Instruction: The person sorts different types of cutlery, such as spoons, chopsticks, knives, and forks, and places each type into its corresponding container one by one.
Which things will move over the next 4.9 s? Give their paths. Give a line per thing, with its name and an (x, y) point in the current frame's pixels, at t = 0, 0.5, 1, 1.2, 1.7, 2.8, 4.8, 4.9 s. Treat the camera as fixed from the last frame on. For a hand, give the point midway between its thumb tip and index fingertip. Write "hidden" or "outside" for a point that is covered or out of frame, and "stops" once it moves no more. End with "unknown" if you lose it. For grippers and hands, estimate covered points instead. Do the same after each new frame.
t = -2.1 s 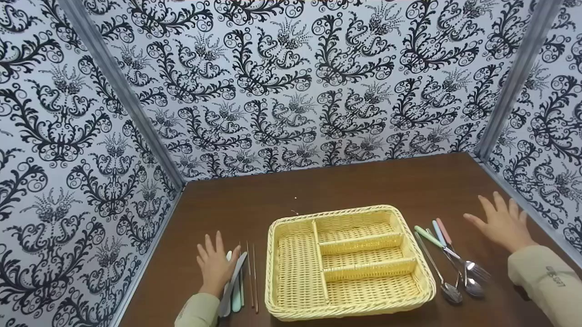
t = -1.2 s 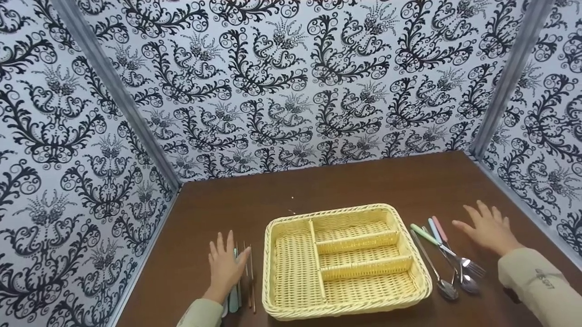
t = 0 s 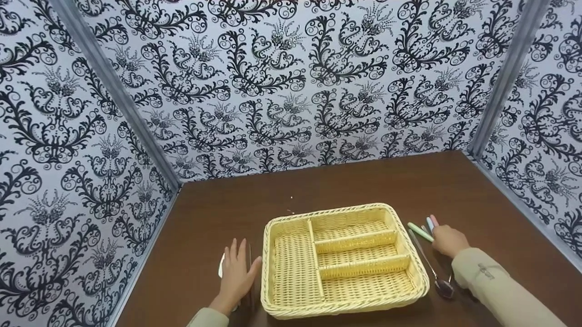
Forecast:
green-handled fork: (440, 245) (438, 229) (386, 236) (373, 249) (370, 253) (285, 255) (292, 266) (292, 266)
left hand: (253, 251) (251, 248) (316, 250) (335, 260) (334, 271) (287, 280) (277, 242) (272, 238)
right hand: (440, 246) (436, 232) (387, 241) (375, 249) (360, 255) (369, 246) unknown

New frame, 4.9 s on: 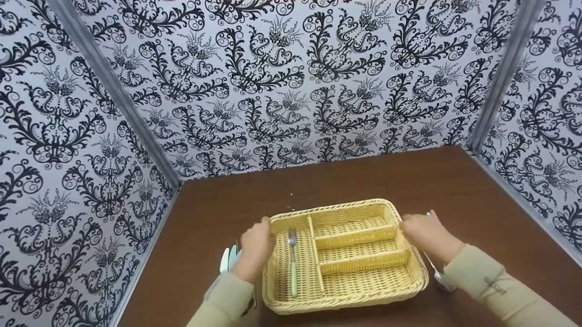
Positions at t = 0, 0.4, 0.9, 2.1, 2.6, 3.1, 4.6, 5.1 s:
blue-handled fork: (439, 238) (439, 238) (439, 238) (439, 238) (439, 238) (438, 237) (442, 229) (421, 226)
left hand: (272, 234) (266, 239) (269, 245) (270, 253) (271, 254) (272, 255) (274, 253) (292, 248)

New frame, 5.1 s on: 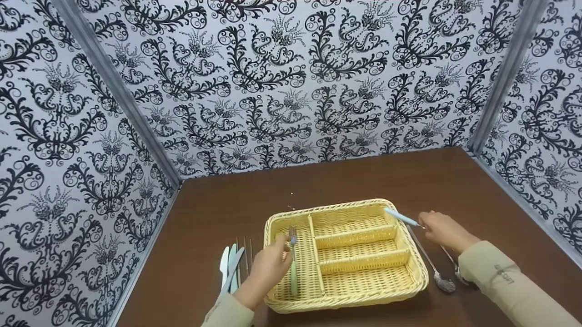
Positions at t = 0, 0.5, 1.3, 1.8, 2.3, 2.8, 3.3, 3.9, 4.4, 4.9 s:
blue-handled fork: (422, 226) (402, 229) (366, 235) (312, 240) (299, 263) (304, 266) stops
left hand: (292, 247) (335, 245) (350, 269) (314, 259) (303, 281) (306, 288) (301, 273) (281, 252) stops

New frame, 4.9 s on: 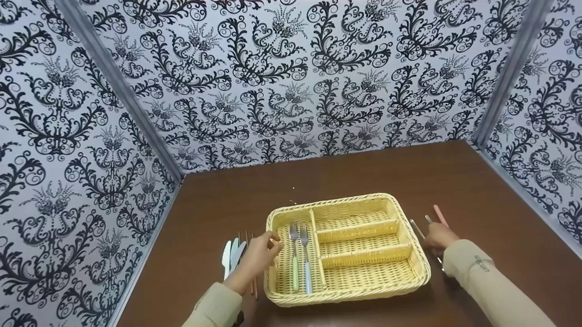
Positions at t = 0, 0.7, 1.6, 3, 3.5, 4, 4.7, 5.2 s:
steel spoon: (434, 252) (439, 242) (388, 243) (367, 270) stops
left hand: (284, 245) (290, 241) (360, 238) (354, 276) (358, 281) (358, 274) (299, 246) (270, 237)
right hand: (432, 245) (442, 239) (374, 241) (421, 226) (421, 228) (430, 225) (453, 238) (454, 243)

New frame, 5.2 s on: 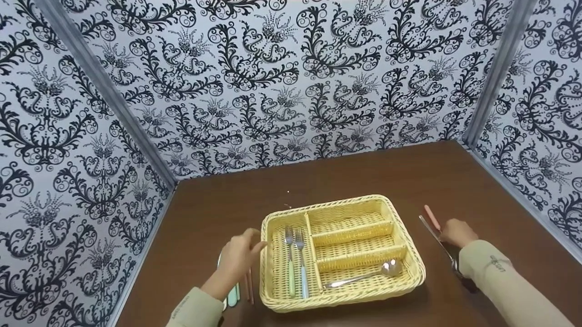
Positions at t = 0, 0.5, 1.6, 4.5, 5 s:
pink-handled fork: (442, 232) hidden (376, 241) (278, 261) (278, 261)
left hand: (265, 242) (267, 244) (352, 248) (284, 230) (290, 232)

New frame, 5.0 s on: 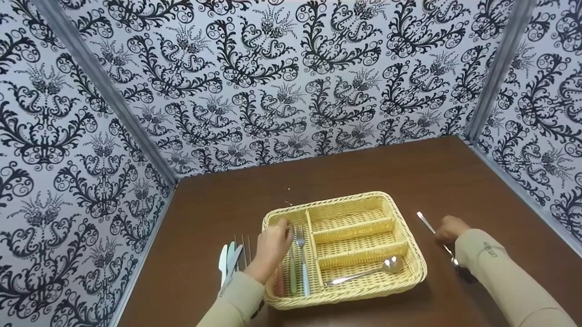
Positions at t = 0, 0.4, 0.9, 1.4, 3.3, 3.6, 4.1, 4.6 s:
steel spoon: hidden (441, 236) (399, 227) (391, 245) (368, 278) stops
left hand: (291, 229) (298, 225) (355, 228) (368, 252) (331, 244) (249, 238) (209, 282) (216, 278)

